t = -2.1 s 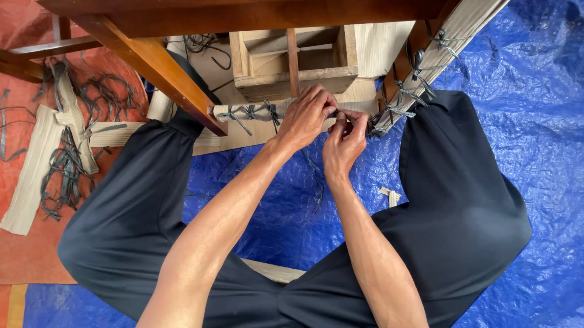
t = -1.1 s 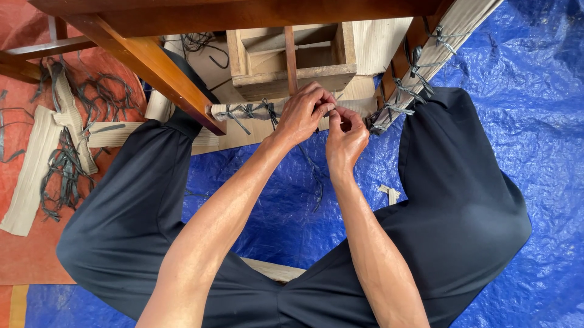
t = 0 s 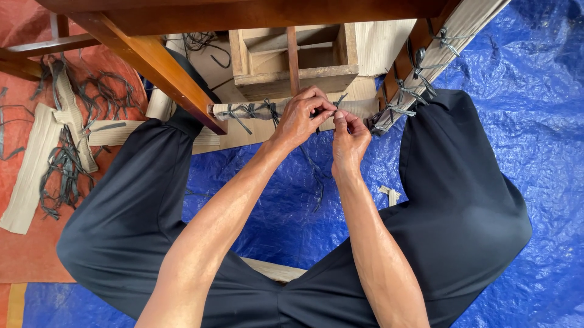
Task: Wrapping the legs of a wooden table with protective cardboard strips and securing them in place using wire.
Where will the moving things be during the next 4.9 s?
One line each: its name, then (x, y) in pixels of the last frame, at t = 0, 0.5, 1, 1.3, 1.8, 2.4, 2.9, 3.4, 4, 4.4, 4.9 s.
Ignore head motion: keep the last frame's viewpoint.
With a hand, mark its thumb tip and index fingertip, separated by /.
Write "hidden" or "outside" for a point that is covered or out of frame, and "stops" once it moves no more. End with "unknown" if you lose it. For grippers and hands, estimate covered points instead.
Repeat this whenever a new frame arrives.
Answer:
dark grey wire tie: (317, 173) (317, 173) (317, 173) (317, 173) (292, 172) (221, 192) (227, 185) (275, 180) (344, 131) (363, 120) (357, 100)
left hand: (332, 114)/(332, 109) (329, 111)/(325, 108) (327, 106)/(324, 104) (291, 127)/(293, 125) (259, 178)/(258, 174) (231, 168)/(244, 167) (254, 176)/(261, 185) (272, 186)/(278, 193) (326, 111)/(325, 113) (366, 103)/(357, 106) (345, 111)/(343, 111)
right hand: (339, 112)/(335, 114) (342, 115)/(340, 121) (350, 122)/(345, 127) (329, 157)/(330, 156) (302, 166)/(306, 166) (248, 192)/(255, 195) (256, 174)/(254, 171) (305, 152)/(302, 155) (350, 118)/(350, 119) (353, 118)/(350, 119) (356, 120)/(347, 127)

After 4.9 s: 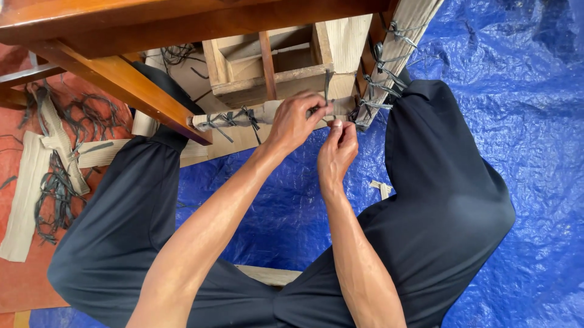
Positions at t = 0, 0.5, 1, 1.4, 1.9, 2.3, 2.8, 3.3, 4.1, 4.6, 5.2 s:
dark grey wire tie: (328, 102) (335, 111) (333, 103) (333, 105) (334, 108) (335, 111) (334, 113) (328, 112) (339, 123) (341, 121) (342, 116)
left hand: (329, 113)/(327, 113) (324, 129)/(335, 117) (331, 93)/(327, 95) (336, 90)/(327, 95) (337, 78)/(330, 88) (337, 74)/(333, 82) (324, 76)/(319, 83) (323, 66)/(324, 65) (332, 128)/(343, 118) (339, 120)/(344, 114) (339, 130)/(339, 124)
right hand: (341, 121)/(332, 129) (347, 86)/(342, 87) (345, 128)/(342, 123) (332, 119)/(326, 122) (329, 126)/(316, 130) (336, 128)/(325, 141) (336, 136)/(326, 148) (331, 131)/(322, 139) (350, 129)/(337, 144) (339, 120)/(342, 112) (332, 118)/(336, 107)

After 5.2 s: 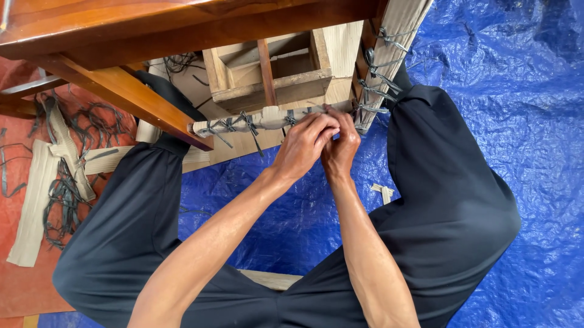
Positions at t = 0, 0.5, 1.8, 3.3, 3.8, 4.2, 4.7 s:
left hand: (335, 133)/(335, 126) (321, 107)/(335, 113) (336, 100)/(333, 103) (328, 111)/(333, 107) stops
right hand: (329, 121)/(332, 109) (336, 116)/(331, 112) (336, 124)/(335, 129) (345, 109)/(342, 111) (346, 111)/(346, 114) (340, 115)/(344, 117) (336, 117)/(338, 116)

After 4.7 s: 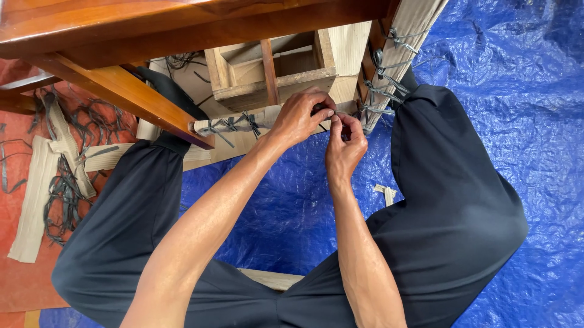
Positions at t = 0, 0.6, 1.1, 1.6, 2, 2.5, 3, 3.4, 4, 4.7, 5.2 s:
creased cardboard strip: (109, 157) (109, 157) (109, 157) (109, 157) (109, 157) (109, 157) (109, 157) (109, 157) (119, 157) (93, 146) (28, 156)
left hand: (332, 113)/(331, 108) (332, 118)/(329, 113) (327, 118)/(325, 115) (319, 110)/(317, 107) (310, 157)/(311, 148) (277, 211)/(276, 207) (269, 203)/(270, 198) (173, 212)/(171, 201) (124, 159)/(122, 157) (106, 147)/(103, 147) (43, 160)/outside
right hand: (337, 116)/(338, 115) (338, 117)/(333, 119) (337, 113)/(338, 116) (350, 120)/(347, 130) (325, 161)/(317, 165) (286, 193)/(285, 194) (288, 196)/(287, 199) (283, 208)/(284, 209) (283, 206)/(283, 209) (285, 206)/(286, 212) (267, 209)/(266, 210)

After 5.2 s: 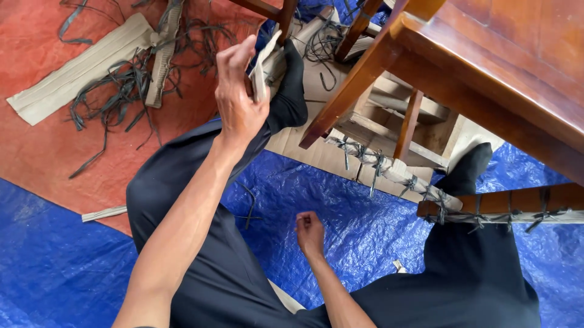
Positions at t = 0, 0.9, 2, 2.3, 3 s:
creased cardboard strip: (263, 66) (322, 183) (347, 179) (371, 163) (388, 170)
left hand: (257, 74)/(248, 37) (331, 199)/(328, 148) (328, 207)/(318, 150) (306, 184)/(292, 146) (316, 279)/(318, 276)
right hand: (301, 217)/(298, 217) (303, 204)/(323, 189) (353, 197)/(355, 188) (390, 176)/(387, 169) (406, 177)/(398, 170)

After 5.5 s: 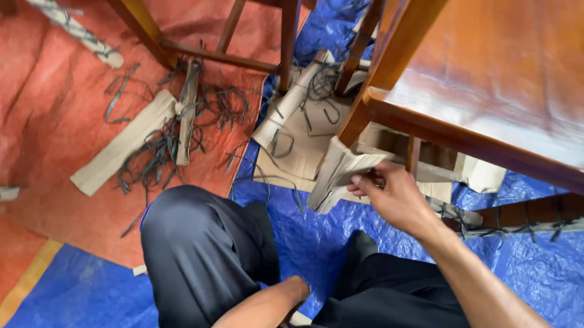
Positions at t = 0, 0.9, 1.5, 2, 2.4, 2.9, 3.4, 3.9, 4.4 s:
creased cardboard strip: (339, 173) (358, 140) (365, 137) (372, 123) (368, 128) (354, 137) (354, 138) (356, 141) (352, 140)
dark grey wire tie: (297, 200) (297, 200) (297, 200) (338, 187) (372, 177) (425, 160) (388, 139) (381, 139) (373, 132)
left hand: (300, 318)/(307, 309) (361, 136)/(363, 96) (361, 138)/(360, 102) (359, 136)/(357, 101) (361, 140)/(358, 107) (359, 132)/(348, 114) (361, 130)/(355, 96) (365, 128)/(363, 93) (366, 128)/(353, 71)
right hand: (356, 182)/(353, 178) (370, 135)/(375, 137) (361, 165)/(373, 164) (281, 185)/(283, 177) (294, 200)/(293, 199) (414, 158)/(407, 158) (386, 136)/(381, 135) (381, 130)/(376, 128) (372, 119)/(371, 109)

